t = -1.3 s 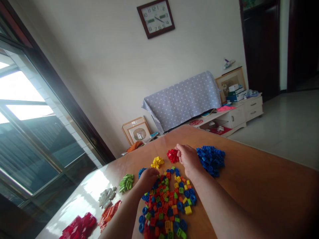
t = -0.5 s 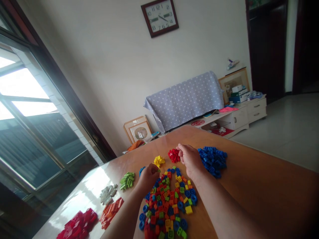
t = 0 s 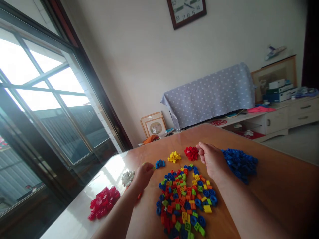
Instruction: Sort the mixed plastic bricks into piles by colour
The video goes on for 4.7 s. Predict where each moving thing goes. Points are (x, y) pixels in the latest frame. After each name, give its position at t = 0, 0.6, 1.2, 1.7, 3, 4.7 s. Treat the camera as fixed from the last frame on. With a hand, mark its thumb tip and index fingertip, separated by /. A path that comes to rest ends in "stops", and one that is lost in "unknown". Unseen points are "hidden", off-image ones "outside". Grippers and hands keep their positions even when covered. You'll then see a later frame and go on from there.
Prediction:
small lime green brick: (154, 169) (143, 166) hidden hidden hidden hidden
left hand: (153, 170)/(153, 168) (143, 168)/(143, 165) (155, 177)/(157, 174) (177, 201)/(177, 183) (161, 186)/(162, 176) (114, 219)/(116, 213)
right hand: (199, 143)/(198, 147) (199, 144)/(198, 147) (191, 150)/(191, 155) (181, 181)/(180, 179) (197, 168)/(189, 162) (191, 168)/(189, 166)

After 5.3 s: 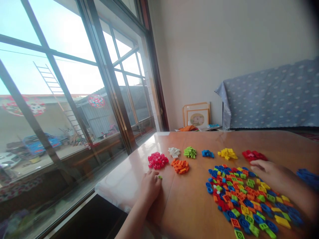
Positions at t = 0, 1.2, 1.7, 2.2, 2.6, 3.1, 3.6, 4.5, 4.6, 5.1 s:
pile of mixed plastic bricks: (245, 198) (245, 198) (245, 198) (245, 198) (245, 198) (245, 198) (245, 198) (244, 197) (244, 197) (237, 198)
small lime green brick: (159, 177) (160, 177) (173, 175) (199, 159) (189, 149) (188, 151) hidden hidden hidden hidden
left hand: (158, 178)/(160, 175) (154, 177)/(156, 173) (173, 176)/(174, 175) (201, 162)/(200, 159) (188, 152)/(189, 150) (186, 154)/(188, 151) (190, 153)/(191, 151) (239, 197)/(238, 177) (239, 198)/(238, 178) (218, 178)/(220, 172)

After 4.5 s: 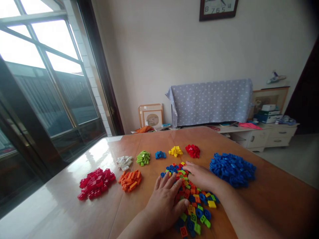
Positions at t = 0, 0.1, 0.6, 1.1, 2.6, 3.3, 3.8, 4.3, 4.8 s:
pile of mixed plastic bricks: (189, 197) (189, 197) (185, 201) (185, 197) (178, 186) (178, 189) (178, 186) (181, 187) (181, 186)
left hand: (186, 203)/(185, 180) (187, 205)/(185, 181) (169, 185)/(170, 177) (166, 181)/(168, 177) (166, 178)/(168, 177) (172, 183)/(169, 173) (174, 188)/(170, 173) (173, 185)/(169, 171) (172, 186)/(169, 172)
right hand: (191, 175)/(183, 168) (189, 177)/(180, 170) (179, 181)/(173, 177) (179, 175)/(175, 174) (168, 201)/(168, 182) (181, 190)/(180, 178) unknown

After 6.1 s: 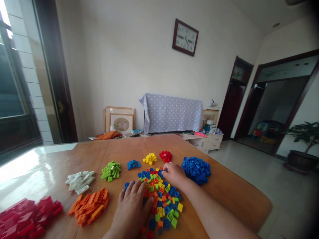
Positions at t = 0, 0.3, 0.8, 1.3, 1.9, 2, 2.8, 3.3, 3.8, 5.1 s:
small blue brick: (163, 169) (172, 163) (190, 160) hidden hidden hidden hidden hidden hidden hidden
small blue brick: hidden (164, 168) (164, 168) (164, 168) (164, 168) (164, 168) (181, 159) (192, 156) hidden hidden
right hand: (164, 172)/(165, 172) (175, 164)/(174, 166) (191, 160)/(190, 163) (182, 169)/(181, 172) (170, 171)/(164, 165) (170, 172)/(163, 162) (182, 162)/(181, 160) (193, 158)/(192, 155) (171, 169)/(168, 169) (183, 160)/(178, 156)

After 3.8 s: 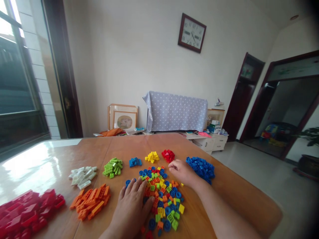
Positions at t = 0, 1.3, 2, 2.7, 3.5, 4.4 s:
small blue brick: hidden hidden (168, 168) (187, 156) hidden hidden
right hand: (172, 169)/(170, 169) (185, 160)/(181, 155) (173, 171)/(169, 169) (189, 158)/(188, 158) (171, 170)/(165, 169) (181, 167)/(178, 167)

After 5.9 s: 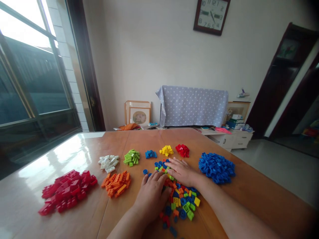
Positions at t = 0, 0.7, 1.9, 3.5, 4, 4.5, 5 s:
left hand: (170, 189)/(170, 177) (190, 233)/(190, 193) (186, 225)/(180, 191) (187, 225)/(180, 187) (188, 227)/(181, 187) (184, 219)/(182, 188) (183, 218)/(181, 188)
right hand: (169, 171)/(165, 164) (180, 162)/(177, 160) (159, 167)/(157, 170) (161, 164)/(161, 169) (185, 167)/(185, 171) (186, 170)/(186, 173) (185, 177)/(184, 181)

